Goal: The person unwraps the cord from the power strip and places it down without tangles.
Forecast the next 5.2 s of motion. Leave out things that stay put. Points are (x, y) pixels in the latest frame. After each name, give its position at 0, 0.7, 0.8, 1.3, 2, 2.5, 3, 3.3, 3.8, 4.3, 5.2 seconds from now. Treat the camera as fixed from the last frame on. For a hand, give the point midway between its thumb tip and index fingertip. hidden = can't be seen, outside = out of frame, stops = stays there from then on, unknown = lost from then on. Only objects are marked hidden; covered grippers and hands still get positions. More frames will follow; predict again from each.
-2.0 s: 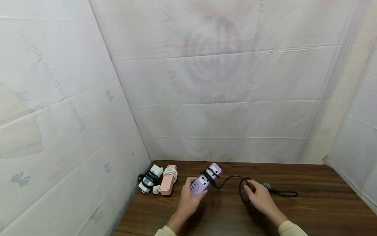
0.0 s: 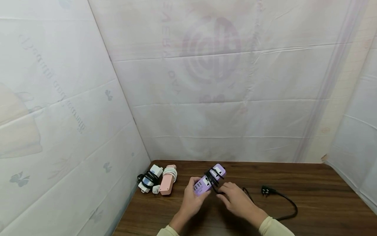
right hand: (213, 197) (216, 192) (216, 192) (219, 189) (225, 186) (230, 187) (237, 191) (242, 196) (239, 189) (236, 180) (218, 188)

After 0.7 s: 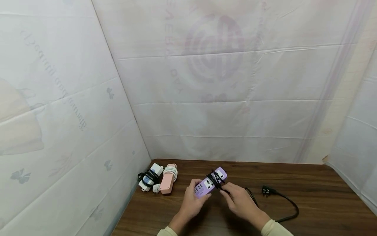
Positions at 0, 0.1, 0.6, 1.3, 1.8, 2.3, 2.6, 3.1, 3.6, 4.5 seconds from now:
right hand: (216, 193) (216, 192) (220, 189) (225, 186) (231, 188) (238, 192) (242, 197) (239, 189) (236, 180) (218, 188)

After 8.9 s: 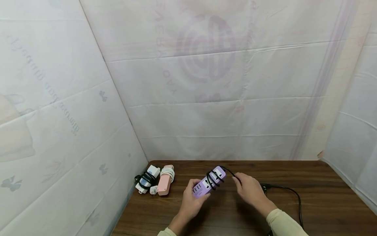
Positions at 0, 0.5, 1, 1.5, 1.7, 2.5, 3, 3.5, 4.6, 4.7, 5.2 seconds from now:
purple power strip with black cord: (209, 182) (207, 179) (205, 178) (204, 179) (204, 179) (211, 176) (214, 175) (214, 174) (213, 178) stops
left hand: (202, 189) (200, 187) (198, 186) (198, 186) (198, 186) (204, 184) (207, 183) (207, 182) (205, 185) (205, 186) (206, 188)
right hand: (229, 181) (233, 184) (238, 193) (235, 192) (234, 191) (222, 185) (215, 193) (213, 193) (219, 188) (219, 187) (222, 181)

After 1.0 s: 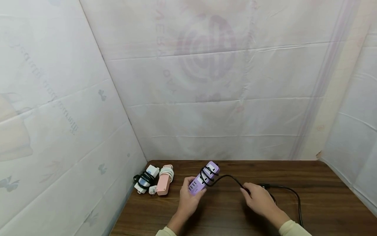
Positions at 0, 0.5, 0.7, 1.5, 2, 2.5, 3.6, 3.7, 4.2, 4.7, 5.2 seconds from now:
purple power strip with black cord: (204, 178) (204, 179) (204, 178) (211, 176) (214, 175) (214, 174) (212, 178) (212, 179) (211, 180) stops
left hand: (197, 186) (197, 186) (197, 186) (204, 184) (207, 183) (206, 181) (205, 185) (205, 186) (205, 188) stops
right hand: (237, 193) (234, 192) (233, 191) (221, 185) (215, 193) (212, 193) (219, 188) (219, 187) (222, 180) (224, 178) (228, 177)

